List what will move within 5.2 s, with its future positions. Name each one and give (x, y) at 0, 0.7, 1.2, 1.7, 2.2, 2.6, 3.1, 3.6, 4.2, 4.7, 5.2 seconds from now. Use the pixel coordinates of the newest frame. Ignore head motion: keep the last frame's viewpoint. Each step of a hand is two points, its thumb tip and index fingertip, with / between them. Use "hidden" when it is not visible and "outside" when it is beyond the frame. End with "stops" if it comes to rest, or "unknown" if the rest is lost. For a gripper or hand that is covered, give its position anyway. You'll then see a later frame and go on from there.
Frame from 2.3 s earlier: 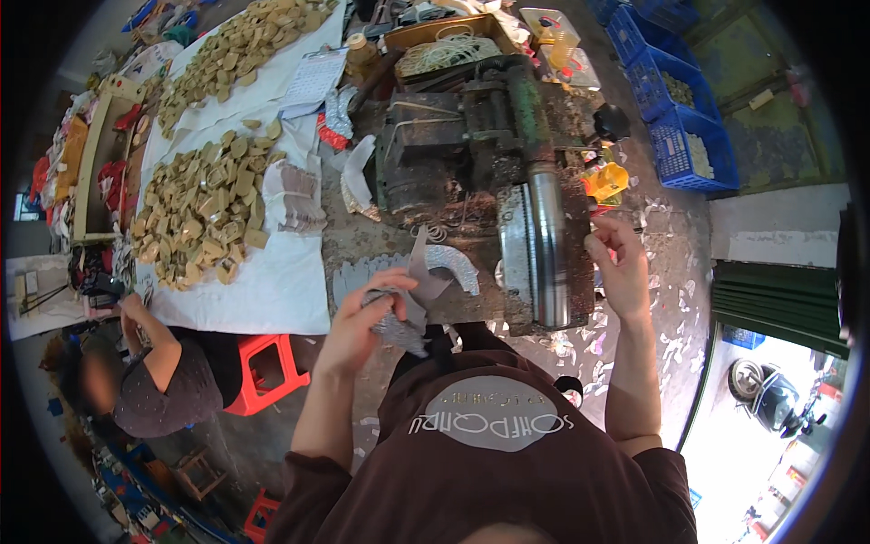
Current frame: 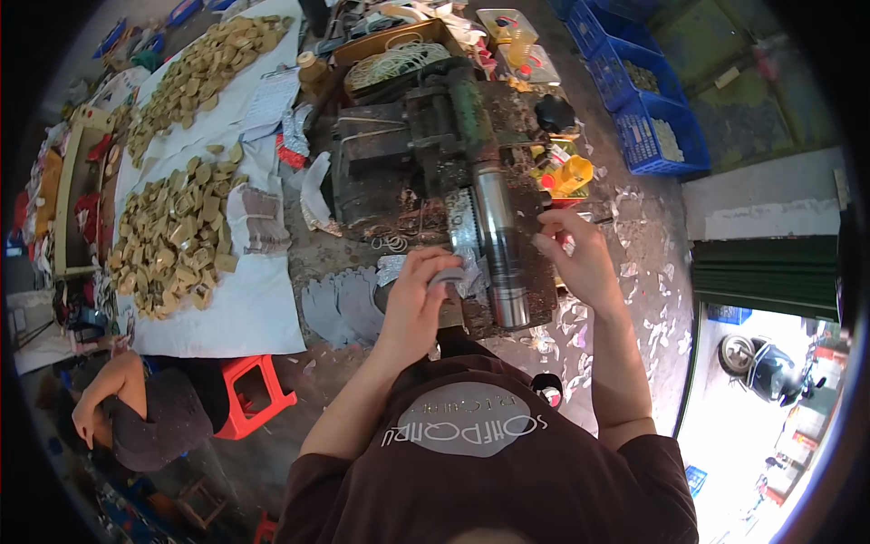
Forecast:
small bunch of grey glitter fabric pieces: (443, 279) (348, 349) (356, 316) (424, 274) (460, 292) (428, 283) (329, 339) (369, 292) hidden hidden hidden
curved grey glitter fabric piece: (469, 276) (366, 308) hidden hidden hidden hidden hidden hidden hidden hidden hidden
curved grey glitter fabric piece: hidden hidden hidden hidden (544, 250) (450, 276) (365, 305) hidden hidden hidden hidden
curved grey glitter fabric piece: hidden hidden hidden hidden hidden hidden hidden hidden (541, 252) (419, 273) (366, 304)
left hand: (439, 287)/(456, 265) (340, 358)/(350, 337) (350, 303)/(372, 282) (417, 280)/(452, 247) (445, 304)/(457, 269) (418, 290)/(437, 270) (325, 351)/(333, 337) (366, 295)/(392, 266) (457, 298)/(470, 274) (357, 292)/(373, 269) (333, 355)/(342, 341)
right hand: (540, 241)/(541, 217) (556, 228)/(557, 207) (490, 278)/(491, 260) (446, 294)/(448, 281) (564, 245)/(563, 243) (540, 240)/(540, 217) (558, 230)/(561, 211) (470, 290)/(471, 266) (557, 250)/(557, 249) (544, 241)/(547, 217) (553, 233)/(553, 213)

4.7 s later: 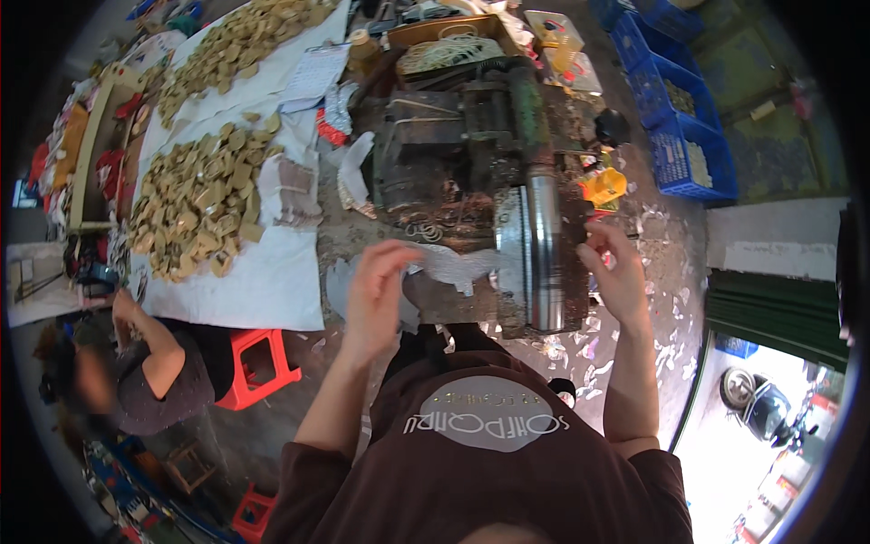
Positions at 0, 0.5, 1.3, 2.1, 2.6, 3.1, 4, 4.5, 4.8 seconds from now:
stack of silver glitter fabric pieces: (438, 261) (438, 261) (460, 275) (468, 259) (483, 274) (457, 288) (425, 333) (474, 309) (510, 307)
curved grey glitter fabric piece: (455, 265) (391, 290) hidden hidden hidden hidden hidden hidden hidden
left hand: (393, 277)/(413, 255) (352, 338)/(362, 324) (450, 270)/(454, 261) (399, 244)/(439, 221) (420, 247)/(464, 234) (403, 251)/(443, 231) (429, 279)/(495, 242) (465, 295)/(475, 232) (481, 291)/(478, 240)
right hand: (583, 250)/(588, 226) (591, 243)/(593, 223) (603, 261)/(608, 244) (474, 295)/(479, 250) (478, 274)/(488, 244) (533, 229)/(555, 209) (470, 326)/(467, 279) (475, 278)/(477, 256) (483, 277)/(488, 270)

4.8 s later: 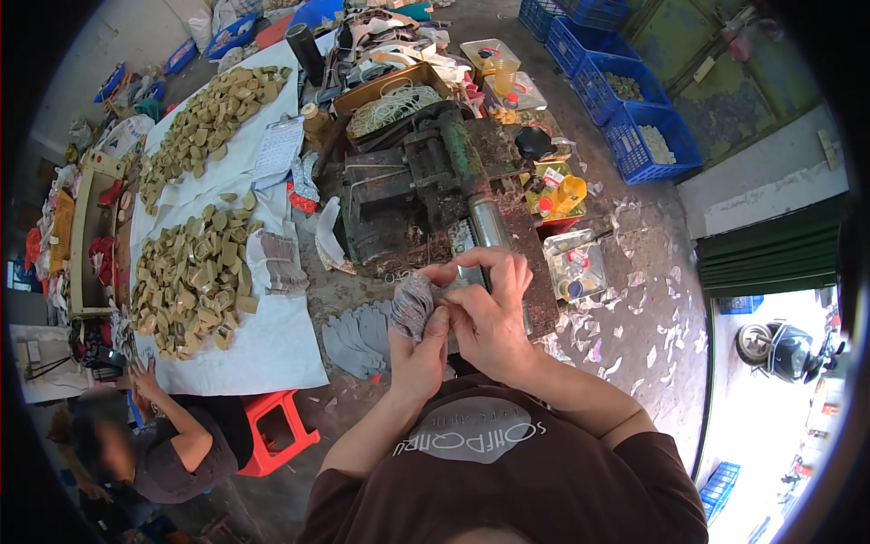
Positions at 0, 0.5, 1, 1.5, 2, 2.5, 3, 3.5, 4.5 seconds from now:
stack of silver glitter fabric pieces: (411, 306) (431, 303) (430, 307) (422, 317) (325, 385) (403, 319) (415, 305) (413, 314) (417, 323)
curved grey glitter fabric piece: hidden hidden (542, 249) (458, 300) (382, 336) hidden hidden hidden hidden
curved grey glitter fabric piece: hidden hidden hidden hidden hidden hidden (535, 240) (447, 306) (361, 332)
left hand: (445, 315)/(434, 272) (462, 309)/(453, 272) (438, 322)/(433, 285) (424, 326)/(417, 291) (342, 399)/(348, 375) (422, 331)/(431, 287) (428, 316)/(423, 283) (415, 326)/(408, 292) (435, 335)/(433, 292)
right hand: (447, 303)/(447, 296) (459, 298)/(462, 286) (560, 245)/(560, 240) (538, 249)/(538, 229) (554, 232)/(557, 215) (437, 321)/(434, 297) (553, 245)/(551, 240) (537, 252)/(538, 239) (446, 320)/(442, 300)

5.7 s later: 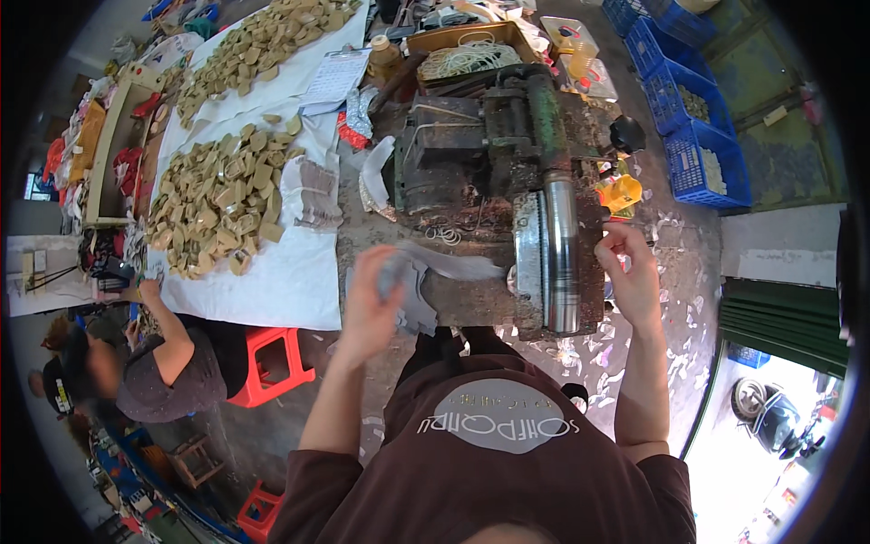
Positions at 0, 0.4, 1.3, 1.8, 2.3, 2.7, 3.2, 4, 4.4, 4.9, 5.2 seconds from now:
stack of silver glitter fabric pieces: (390, 276) (368, 337) (476, 268) (521, 287) (370, 307) (382, 298) (507, 286) (450, 277) (391, 326) (457, 291) (473, 275)
curved grey glitter fabric piece: (453, 265) (407, 290) (407, 290) (407, 290) hidden hidden hidden hidden hidden hidden hidden
curved grey glitter fabric piece: hidden hidden (563, 274) (580, 275) (407, 293) (407, 293) (407, 293) hidden hidden hidden hidden
curved grey glitter fabric piece: hidden hidden hidden hidden hidden hidden hidden (501, 272) (415, 285) stops
left hand: (399, 291)/(396, 255) (364, 348)/(375, 324) (501, 281)/(491, 240) (508, 311)/(528, 264) (357, 314)/(366, 285) (393, 322)/(398, 290) (522, 296)/(522, 250) (450, 293)/(459, 254) (376, 334)/(392, 310) (480, 306)/(493, 263) (496, 283)/(496, 250)
right hand: (599, 250)/(605, 225) (602, 244)/(606, 223) (565, 273)/(572, 264) (589, 252)/(590, 243) (598, 250)/(602, 229) (582, 262)/(584, 243) (531, 286)/(541, 277) (595, 251)/(598, 231) (595, 246)/(599, 227) (494, 303)/(504, 283) (526, 287)/(535, 275)

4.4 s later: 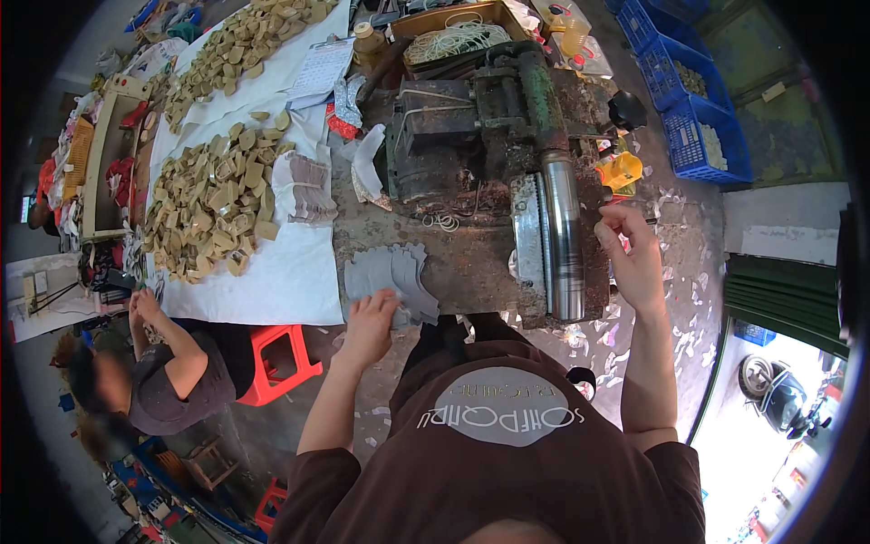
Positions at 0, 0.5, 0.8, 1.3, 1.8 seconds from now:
stack of silver glitter fabric pieces: (394, 316) (457, 281) (474, 264) (526, 289) (386, 287)
curved grey glitter fabric piece: hidden hidden (504, 254) (577, 269) (409, 274)
left hand: (379, 325)/(394, 299) (481, 297)/(494, 250) (498, 272)/(497, 237) (514, 304)/(535, 256) (375, 296)/(385, 265)
right hand: (600, 230)/(604, 209) (497, 292)/(506, 272) (529, 274)/(538, 263) (592, 246)/(590, 239) (603, 231)/(608, 210)

